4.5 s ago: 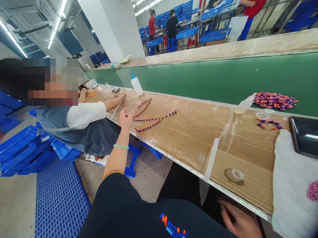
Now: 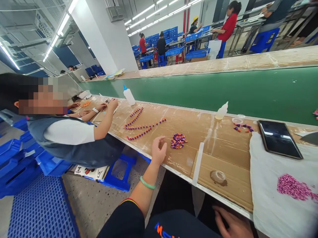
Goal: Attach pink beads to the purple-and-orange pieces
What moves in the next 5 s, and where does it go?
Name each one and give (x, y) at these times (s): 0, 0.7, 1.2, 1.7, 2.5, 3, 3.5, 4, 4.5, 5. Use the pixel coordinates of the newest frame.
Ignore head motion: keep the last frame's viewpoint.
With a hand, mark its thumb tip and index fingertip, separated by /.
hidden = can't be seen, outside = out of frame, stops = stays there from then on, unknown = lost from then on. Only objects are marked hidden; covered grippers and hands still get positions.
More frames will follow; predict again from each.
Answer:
pile of purple-and-orange pieces: (178, 141) (178, 141) (176, 138) (177, 141) (182, 140) (187, 134) (192, 132) (192, 132) (188, 133) (189, 133)
left hand: (164, 144)/(163, 139) (150, 142)/(145, 139) (176, 147)/(160, 130) (180, 132)/(179, 129) (187, 151)/(178, 127) (194, 138)/(182, 122) (208, 156)/(206, 137) (177, 153)/(173, 141) (185, 135)/(175, 126) (168, 133)/(168, 132)

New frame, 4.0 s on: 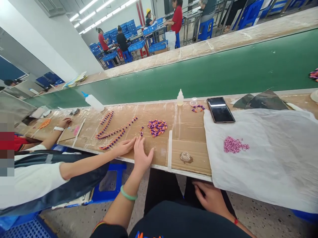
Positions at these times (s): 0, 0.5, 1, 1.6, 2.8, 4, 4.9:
purple-and-orange piece: hidden hidden hidden hidden (167, 154) (203, 181) (199, 189)
left hand: (152, 149)/(146, 139) (157, 129)/(147, 123) (140, 132)/(141, 131) (148, 131)/(148, 130) (169, 152)/(164, 153) (202, 177)/(207, 162) (204, 182)/(214, 180)
right hand: (196, 187)/(191, 185) (197, 187)/(191, 185) (218, 194)/(211, 191) (223, 193)/(221, 198) (245, 156)/(241, 156) (227, 157)/(227, 161) (216, 179)/(210, 187)

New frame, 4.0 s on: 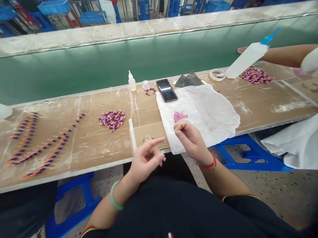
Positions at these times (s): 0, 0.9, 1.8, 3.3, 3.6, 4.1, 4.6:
purple-and-orange piece: (163, 159) (161, 172) (155, 154) (132, 155) (131, 154) (135, 159) (137, 160)
tiny pink bead: hidden hidden (157, 147) hidden (143, 149) (142, 157) (144, 158)
left hand: (162, 156)/(164, 141) (164, 162)/(171, 155) (156, 149)/(155, 154) (138, 152)/(135, 154) (136, 157)/(134, 156) (141, 161)/(136, 160) (142, 163)/(138, 161)
right hand: (176, 131)/(177, 134) (172, 154)/(169, 163) (159, 147)/(160, 150) (151, 139)/(154, 140) (143, 149)/(147, 151) (145, 156)/(146, 161) (147, 158)/(147, 164)

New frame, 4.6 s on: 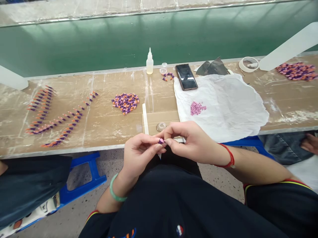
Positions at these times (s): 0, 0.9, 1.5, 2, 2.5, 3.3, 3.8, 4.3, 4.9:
purple-and-orange piece: (161, 141) (162, 138) (136, 132) stops
purple-and-orange piece: hidden hidden hidden hidden (119, 116) (148, 135) (150, 136) (153, 139) hidden
left hand: (164, 145)/(160, 143) (166, 142)/(161, 140) (127, 121)/(127, 119) (124, 115)/(126, 116) (122, 115)/(120, 116) (151, 134)/(146, 134) (151, 135)/(149, 136) (155, 137)/(152, 139) (186, 131)/(188, 136)
right hand: (168, 141)/(168, 147) (167, 139)/(168, 145) (192, 118)/(190, 120) unknown

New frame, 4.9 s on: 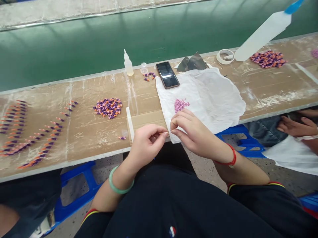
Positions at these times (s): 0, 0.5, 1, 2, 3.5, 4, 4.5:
purple-and-orange piece: hidden hidden (160, 140) (139, 145) (139, 146) stops
tiny pink bead: hidden hidden (162, 138) hidden (141, 147) stops
left hand: (166, 133)/(168, 137) (161, 136)/(161, 142) (160, 138)/(158, 143) (141, 146)/(139, 146) (138, 151)/(136, 147) (139, 154)/(137, 149) (140, 152)/(136, 150)
right hand: (173, 128)/(175, 135) (167, 133)/(166, 139) (164, 137)/(166, 141) (156, 128)/(157, 130) (140, 148)/(144, 150) (141, 149)/(144, 153) (143, 147)/(145, 154)

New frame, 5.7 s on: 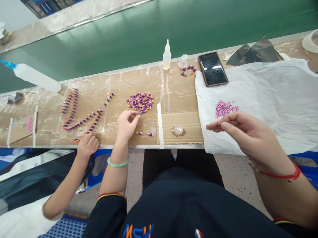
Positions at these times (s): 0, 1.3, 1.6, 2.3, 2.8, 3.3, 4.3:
purple-and-orange piece: hidden hidden (164, 141) (188, 168) (179, 170) (178, 168) hidden
left hand: (140, 117)/(139, 116) (161, 130)/(159, 129) (165, 141)/(161, 140) (195, 167)/(195, 137) (183, 172)/(189, 148) (182, 170)/(182, 159) (163, 153)/(164, 161)
right hand: (219, 124)/(217, 127) (226, 121)/(224, 124) (218, 121)/(219, 124) (194, 143)/(195, 148) (186, 147)/(180, 156) (184, 158)/(180, 164) (169, 153)/(171, 160)

